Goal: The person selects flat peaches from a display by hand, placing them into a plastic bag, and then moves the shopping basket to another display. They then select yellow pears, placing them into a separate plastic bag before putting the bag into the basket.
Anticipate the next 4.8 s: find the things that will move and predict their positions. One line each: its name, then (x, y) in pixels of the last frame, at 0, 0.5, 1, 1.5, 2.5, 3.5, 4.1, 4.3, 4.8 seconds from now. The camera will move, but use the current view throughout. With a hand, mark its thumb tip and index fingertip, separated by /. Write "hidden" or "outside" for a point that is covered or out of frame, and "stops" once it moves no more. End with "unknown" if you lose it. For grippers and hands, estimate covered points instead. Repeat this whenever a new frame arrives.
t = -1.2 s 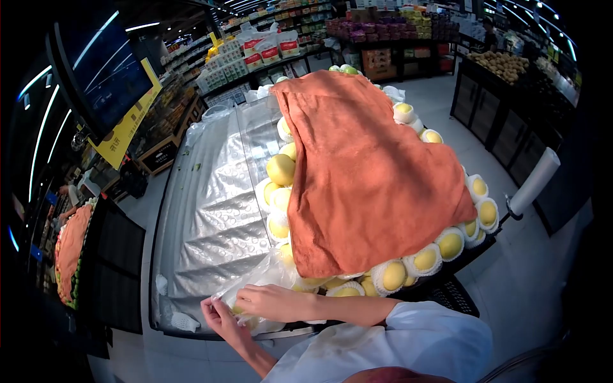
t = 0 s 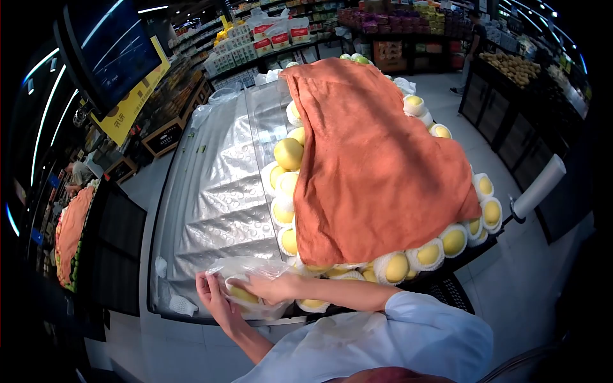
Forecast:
clear plastic bag with pears: (247, 285) (251, 290) (257, 292) (258, 293) (252, 290) (254, 295) (236, 287) stops
yellow pear in white foam net: (242, 292) (244, 295) (246, 288) (248, 269) (249, 270) (273, 283) (282, 282) (280, 283) (260, 273)
left hand: (207, 274)/(214, 279) (208, 283)/(216, 288) (214, 289)/(221, 290) (218, 271)/(224, 275) (215, 263)/(219, 266) (243, 274)/(231, 259) (283, 304)/(266, 262) (287, 310)/(266, 262) (257, 285)/(248, 262)
right hand: (262, 305)/(228, 281) (264, 305)/(230, 289) (264, 304)/(238, 274) (255, 289)/(246, 252) (258, 288)/(252, 253) (275, 302)/(280, 268) (281, 302)/(295, 269) (279, 305)/(294, 271) (276, 304)/(287, 269)

